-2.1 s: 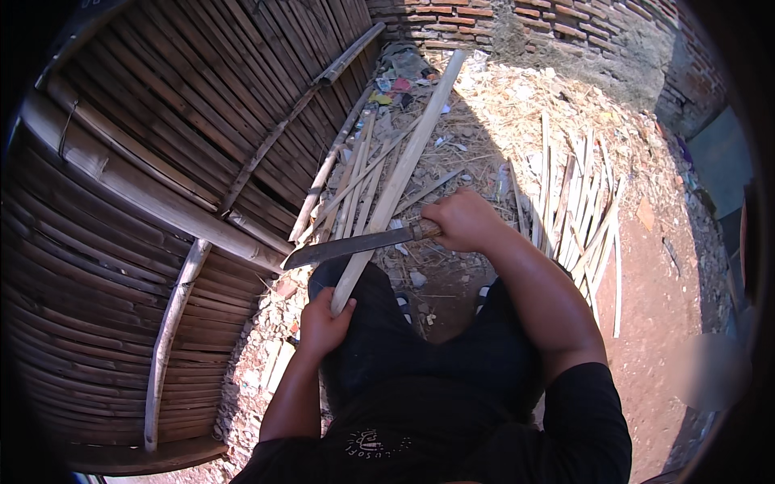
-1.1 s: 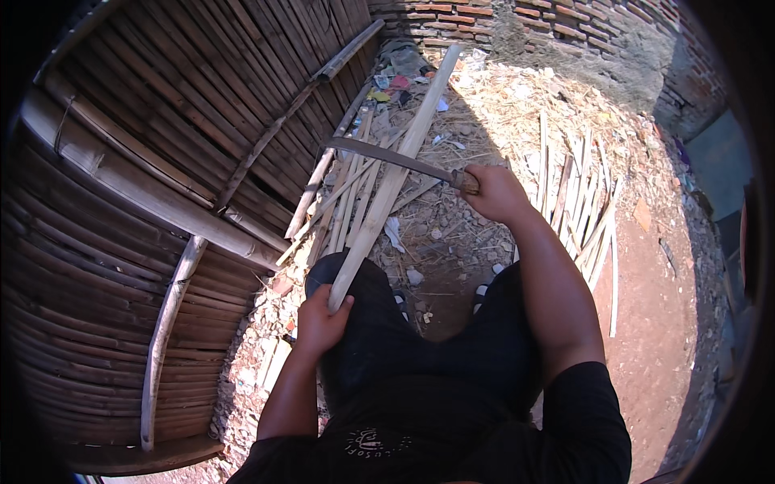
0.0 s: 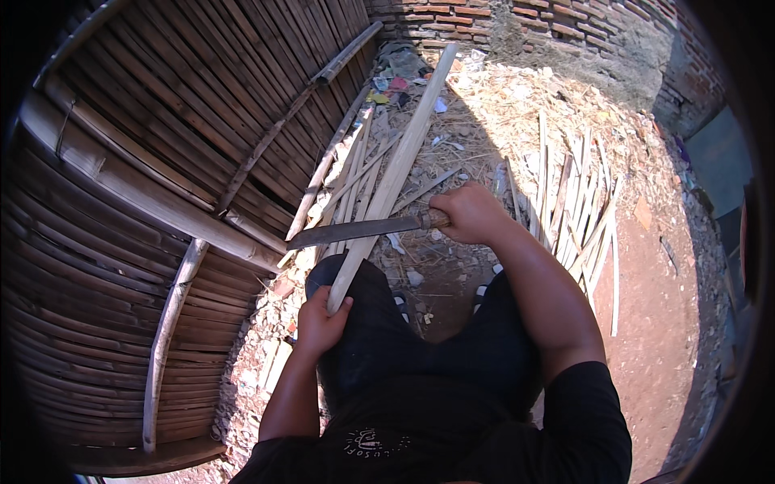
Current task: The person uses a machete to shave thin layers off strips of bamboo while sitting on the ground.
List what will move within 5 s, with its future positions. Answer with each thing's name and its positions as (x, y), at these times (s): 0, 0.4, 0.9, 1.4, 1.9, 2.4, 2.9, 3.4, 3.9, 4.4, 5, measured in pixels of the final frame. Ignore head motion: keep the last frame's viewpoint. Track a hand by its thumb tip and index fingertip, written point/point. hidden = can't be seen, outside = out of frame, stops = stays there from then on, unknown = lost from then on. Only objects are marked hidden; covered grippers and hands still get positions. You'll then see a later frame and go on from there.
machete with wooden handle: (380, 226) (431, 140) (389, 215) (381, 220) (419, 161) (402, 211) (389, 234) (398, 210) (427, 160) (420, 161) (380, 233)
long pale bamboo strip: (394, 178) (394, 178) (398, 180) (389, 174) (400, 173) (409, 170) (403, 176) (406, 183) (403, 179) stops
right hand: (441, 227)/(442, 211) (478, 181)/(485, 170) (452, 216)/(450, 199) (437, 227)/(442, 207) (461, 201)/(472, 185) (455, 225)/(467, 208) (448, 235)/(446, 214) (456, 226)/(455, 209) (471, 197)/(475, 182) (465, 196)/(472, 185) (435, 238)/(438, 219)

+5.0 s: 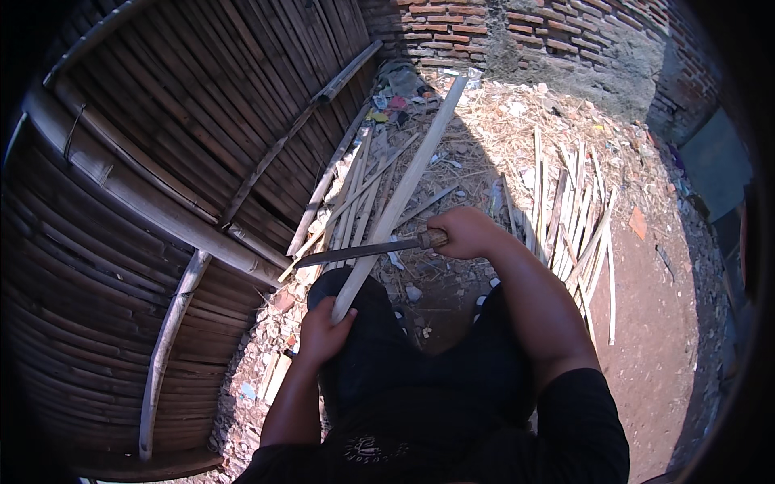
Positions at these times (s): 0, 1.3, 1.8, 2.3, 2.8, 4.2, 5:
machete with wooden handle: (380, 248) (407, 199) (380, 248) (428, 175) (366, 192) (397, 236) (375, 237)
long pale bamboo strip: (400, 198) (400, 200) (399, 202) (388, 191) (369, 184) (352, 206) (326, 210)
left hand: (353, 312)/(339, 306) (355, 313)/(339, 306) (353, 314)/(338, 307) (352, 310)/(341, 305) (381, 300)/(363, 290) (381, 311)/(356, 295) (359, 317)/(336, 300)
right hand: (434, 253)/(436, 235) (460, 225)/(463, 212) (435, 252)/(437, 234) (455, 215)/(465, 205) (370, 259)/(368, 258) (532, 449)/(528, 439) (612, 428)/(609, 427)

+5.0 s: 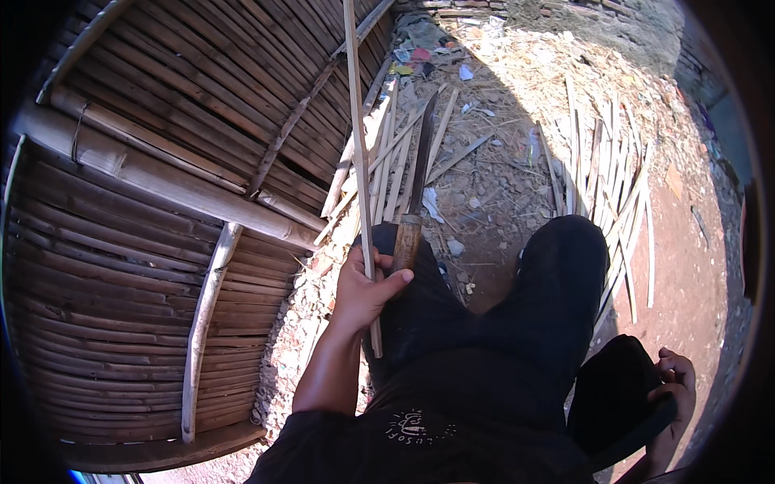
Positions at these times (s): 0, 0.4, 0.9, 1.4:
long pale bamboo strip: (361, 163) (365, 159) (357, 154) (354, 145)
right hand: (658, 400)/(653, 398) (600, 421)/(603, 414) (524, 449)/(510, 430) outside

